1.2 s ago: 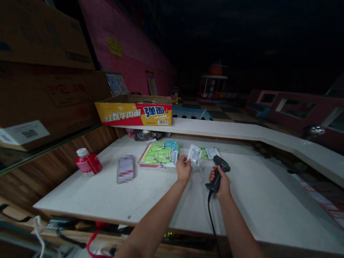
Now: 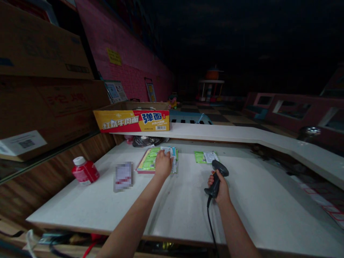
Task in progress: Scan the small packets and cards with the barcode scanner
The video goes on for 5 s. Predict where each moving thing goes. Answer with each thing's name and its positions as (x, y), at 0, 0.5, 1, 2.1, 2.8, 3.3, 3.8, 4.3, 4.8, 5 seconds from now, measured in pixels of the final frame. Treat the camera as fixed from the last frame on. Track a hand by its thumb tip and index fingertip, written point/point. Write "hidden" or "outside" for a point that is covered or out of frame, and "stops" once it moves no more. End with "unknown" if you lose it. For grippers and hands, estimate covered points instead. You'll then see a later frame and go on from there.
black barcode scanner: (217, 177) (222, 176) (222, 176) (222, 190) (219, 192) (220, 178) stops
silver-white packet: (210, 157) (210, 157) (209, 155) (198, 170) (199, 169) (198, 166) (183, 155) (156, 157) stops
left hand: (173, 158)/(171, 153) (204, 160)/(206, 160) (203, 159)/(203, 158) (189, 166)/(192, 166) (189, 166)/(191, 166) (188, 166)/(192, 164) (178, 159)/(179, 156) (149, 162)/(150, 160) (178, 158)/(180, 156) (194, 161)/(195, 159)
right hand: (216, 169)/(214, 173) (221, 169)/(219, 172) (221, 168)/(219, 172) (212, 182)/(214, 187) (209, 183)/(212, 188) (221, 169)/(217, 173) stops

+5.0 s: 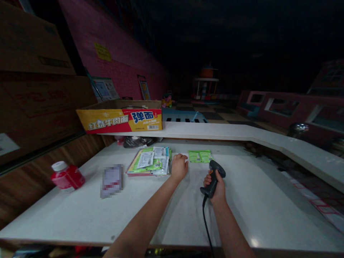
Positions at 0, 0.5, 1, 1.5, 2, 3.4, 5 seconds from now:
black barcode scanner: (214, 178) (215, 175) (215, 177) (209, 179) (211, 192) (209, 177) hidden
green packet: (205, 156) (205, 156) (193, 158) (188, 161) (188, 161) (161, 155) (155, 160)
left hand: (187, 162)/(189, 159) (204, 158)/(200, 158) (189, 161)/(188, 158) (183, 166)/(183, 164) (181, 166)/(182, 165) (155, 160)/(156, 159) (194, 159)/(189, 158)
right hand: (215, 169)/(211, 173) (216, 168)/(211, 171) (217, 167)/(212, 171) (207, 168)/(205, 174) (201, 183)/(204, 189) (206, 170)/(205, 173) unknown

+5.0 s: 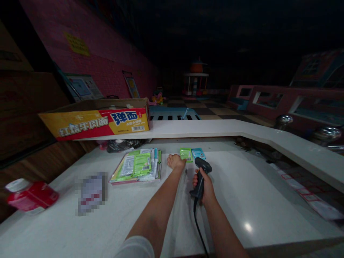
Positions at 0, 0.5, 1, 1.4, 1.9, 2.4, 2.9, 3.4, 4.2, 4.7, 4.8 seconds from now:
black barcode scanner: hidden (201, 178) (196, 193) (198, 194) (202, 179) (203, 180) (203, 180) (203, 180) (204, 178) (208, 178) (208, 178)
green packet: (186, 154) (180, 164) (177, 162) (178, 162) (176, 161) (157, 154) (133, 158) stops
left hand: (185, 160)/(180, 159) (176, 171)/(176, 170) (174, 169)/(174, 168) (174, 169)/(174, 168) (173, 169)/(174, 168) (149, 162)/(151, 162) (127, 160)/(125, 160) (142, 166)/(143, 161) (186, 170)/(189, 166) (197, 163)/(198, 157) (193, 165)/(195, 159)

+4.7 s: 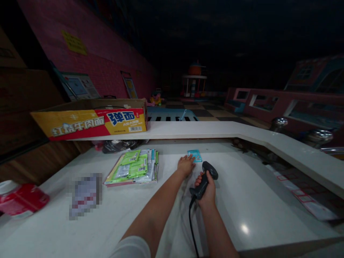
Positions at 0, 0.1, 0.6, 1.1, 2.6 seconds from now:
black barcode scanner: (205, 179) (206, 179) (206, 180) (205, 180) (195, 202)
light blue packet: (195, 156) (192, 157) (177, 168) (185, 167) (174, 164)
left hand: (194, 164)/(195, 158) (191, 166)/(193, 160) (177, 172)/(172, 169) (178, 168)/(175, 172) (169, 171)/(170, 171)
right hand: (206, 170)/(202, 174) (207, 170)/(202, 174) (206, 172)/(203, 175) (206, 171)/(203, 176) (185, 197)/(190, 202)

